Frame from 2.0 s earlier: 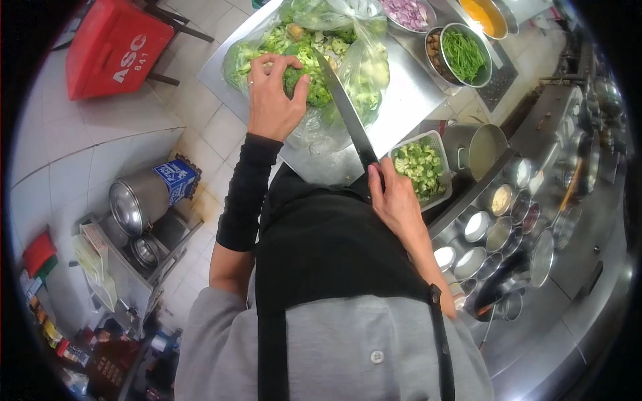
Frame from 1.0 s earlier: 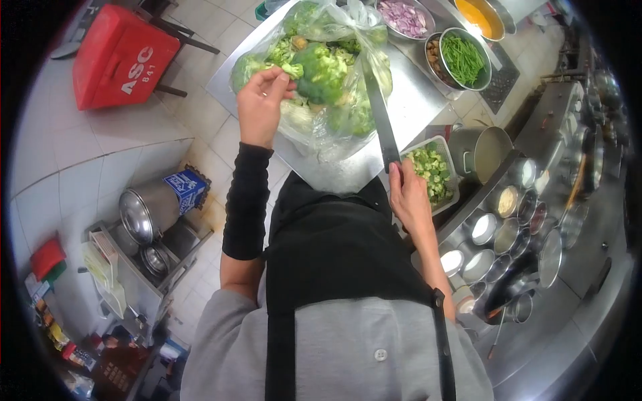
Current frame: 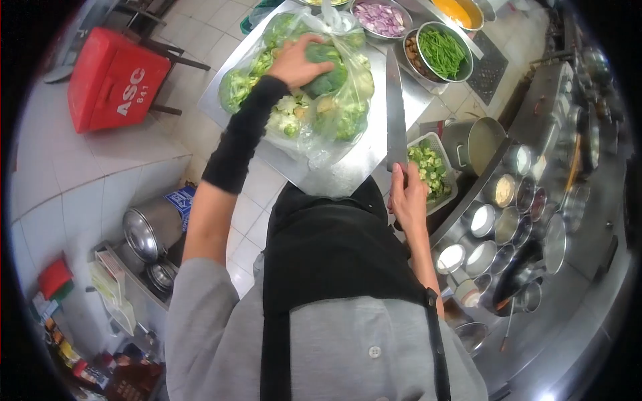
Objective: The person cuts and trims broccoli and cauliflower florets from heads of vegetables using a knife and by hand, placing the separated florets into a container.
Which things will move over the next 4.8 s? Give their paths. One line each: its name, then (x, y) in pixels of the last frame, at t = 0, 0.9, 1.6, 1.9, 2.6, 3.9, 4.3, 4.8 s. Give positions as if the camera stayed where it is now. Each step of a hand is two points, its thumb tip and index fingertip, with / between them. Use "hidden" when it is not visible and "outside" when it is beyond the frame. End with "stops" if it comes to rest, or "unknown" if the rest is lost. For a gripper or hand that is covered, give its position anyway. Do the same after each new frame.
large kitchen knife with black handle: (396, 125) (348, 125) (320, 136) (313, 118) (330, 124) (382, 124) (376, 122) (352, 116)
broccoli head: (323, 68) (284, 107) (282, 99) (280, 90) (310, 68) (317, 68) (306, 72) (291, 87)
left hand: (329, 68)/(319, 40) (280, 117)/(269, 83) (275, 108)/(262, 88) (273, 105)/(260, 87) (267, 106)/(271, 94) (322, 86)/(309, 48) (294, 71)/(283, 52) (289, 89)/(272, 68)
right hand: (395, 167)/(396, 173) (366, 167)/(366, 135) (365, 192)/(342, 149) (363, 182)/(334, 133) (379, 193)/(358, 153) (384, 170)/(394, 140) (382, 175)/(391, 144) (373, 168)/(373, 132)

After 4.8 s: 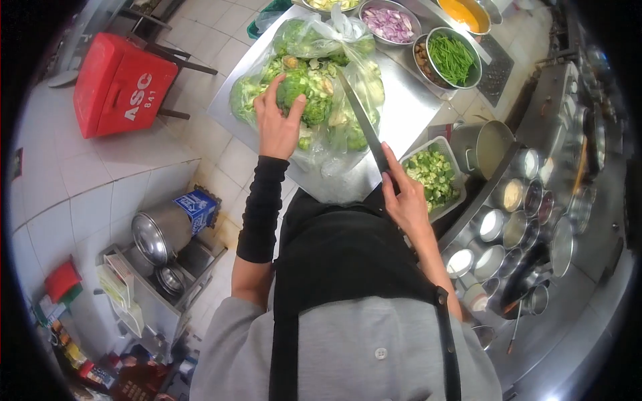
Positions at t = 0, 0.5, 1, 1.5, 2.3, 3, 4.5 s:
large kitchen knife with black handle: (365, 125) (371, 127) (363, 131) (349, 135) (352, 138) (320, 122) (330, 143)
left hand: (302, 99)/(284, 77) (285, 72)/(284, 63) (329, 101)/(286, 74) (309, 96)/(296, 75) (306, 100)/(305, 83) (280, 96)/(278, 76) (280, 107)/(260, 95)
right hand: (386, 178)/(386, 143) (388, 179)/(391, 143) (384, 181)/(379, 147) (379, 189)/(372, 152) (382, 190)/(373, 151) (360, 185)/(345, 134) (371, 199)/(351, 153)

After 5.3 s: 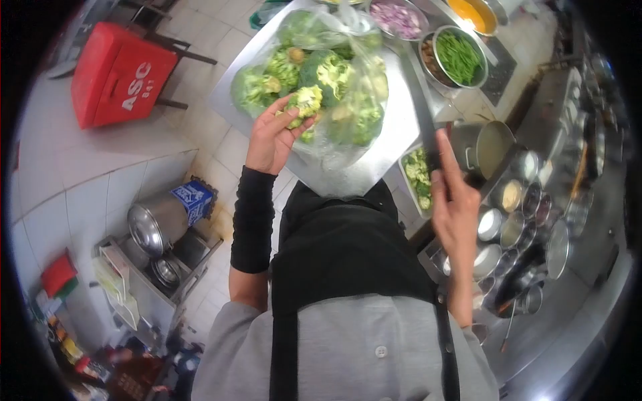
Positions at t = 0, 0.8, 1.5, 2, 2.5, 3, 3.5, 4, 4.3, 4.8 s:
large kitchen knife with black handle: (423, 115) (525, 176) (458, 122) (380, 128) (364, 142) (353, 126) (342, 112) (448, 126) (536, 156) (510, 167)
broccoli head: (326, 75) (335, 63) (316, 78) (318, 86) (311, 80) (314, 79) (332, 70) stops
broccoli floret: hidden hidden hidden hidden hidden hidden (290, 80) (332, 94) (438, 170) hidden
left hand: (294, 110)/(299, 94) (336, 70)/(324, 42) (308, 98)/(291, 53) (313, 90)/(305, 61) (312, 98)/(290, 74) (310, 99)/(304, 71) (293, 88)/(283, 76) (316, 100)/(324, 92) (432, 165)/(431, 157) (317, 75)/(319, 48)
right hand: (439, 177)/(442, 132) (503, 213)/(526, 191) (453, 182)/(469, 148) (401, 184)/(400, 144) (396, 200)/(387, 159) (389, 182)/(373, 139) (374, 172)/(361, 125) (453, 191)/(461, 153) (513, 206)/(538, 178) (490, 212)/(511, 189)

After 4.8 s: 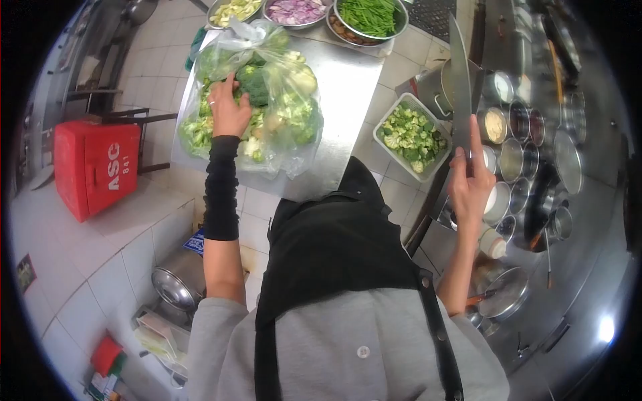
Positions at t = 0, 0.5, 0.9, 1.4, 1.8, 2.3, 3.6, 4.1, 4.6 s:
large kitchen knife with black handle: (461, 95) (369, 88) (337, 98) (328, 109) (300, 125) (283, 142) (279, 129) (291, 126) (271, 140)
broccoli head: (252, 85) (251, 87) (256, 90) (225, 112) (230, 126) (234, 119) (237, 111) (226, 113) (230, 116)
left hand: (243, 97)/(233, 73) (261, 81)/(239, 79) (260, 71)/(248, 70) (224, 122)/(205, 103) (228, 133)/(208, 117) (241, 126)/(224, 114) (209, 102)/(203, 90) (226, 128)/(210, 114) (229, 123)/(214, 129)
right hand: (461, 153)/(473, 118) (394, 145)/(394, 101) (370, 150)/(363, 108) (364, 162)/(350, 123) (350, 170)/(326, 135) (339, 183)/(308, 150) (330, 172)/(298, 138) (346, 182)/(319, 140) (328, 178)/(291, 145)

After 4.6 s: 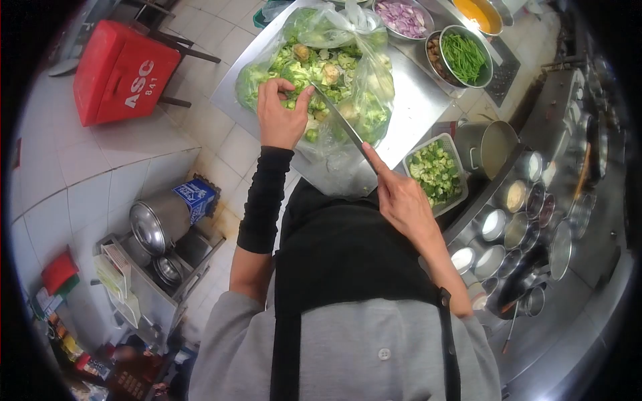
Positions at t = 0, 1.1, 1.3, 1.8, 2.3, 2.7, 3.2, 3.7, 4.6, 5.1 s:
large kitchen knife with black handle: (348, 128) (364, 145) (356, 143) (366, 119) (362, 140) (370, 136) (453, 109) (533, 161) (455, 119) (426, 111)
broccoli head: (309, 85) (338, 65) (338, 65) (338, 65) (338, 65) (338, 65) (338, 65) (338, 65) (341, 66) (332, 67)
broccoli floret: hidden (278, 116) (284, 118) (279, 133) (278, 130) (280, 137) (311, 138) (447, 196) hidden hidden
broccoli floret: hidden (288, 96) (292, 97) (295, 103) (291, 99) (300, 108) (334, 113) (457, 189) hidden hidden
left hand: (308, 91)/(290, 89) (295, 107)/(275, 92) (299, 109)/(282, 95) (275, 99)/(284, 88) (270, 94)/(291, 86) (279, 101)/(300, 95) (301, 99)/(343, 93) (461, 187)/(457, 179) (342, 80)/(330, 44) (318, 68)/(307, 44)
right hand: (384, 187)/(368, 142) (408, 210)/(386, 168) (404, 211)/(380, 170) (407, 191)/(389, 154) (420, 205)/(388, 176) (425, 194)/(392, 163) (456, 173)/(466, 138) (511, 203)/(535, 181) (453, 177)/(466, 146) (429, 178)/(439, 145)

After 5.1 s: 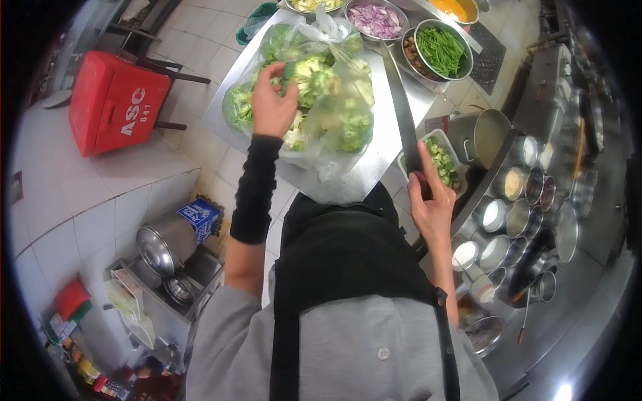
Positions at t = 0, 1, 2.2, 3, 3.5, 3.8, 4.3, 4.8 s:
large kitchen knife with black handle: (403, 112) (344, 126) (319, 111) (335, 129) (340, 138) (320, 108) (364, 110) (362, 150)
broccoli head: (309, 80) (287, 106) (285, 120) (293, 115) (296, 110) (284, 113) (275, 111) (267, 119)
left hand: (295, 84)/(283, 61) (290, 116)/(264, 96) (279, 121)/(261, 112) (289, 117)/(266, 109) (299, 115)/(273, 110) (282, 120)/(260, 113) (266, 123)/(255, 98) (260, 136)/(247, 111)
right hand: (415, 178)/(420, 144) (367, 175)/(378, 179) (337, 143)/(338, 140) (382, 186)/(356, 144) (389, 199)/(359, 156) (365, 165)/(340, 124) (384, 166)/(383, 130) (381, 171)/(374, 146)

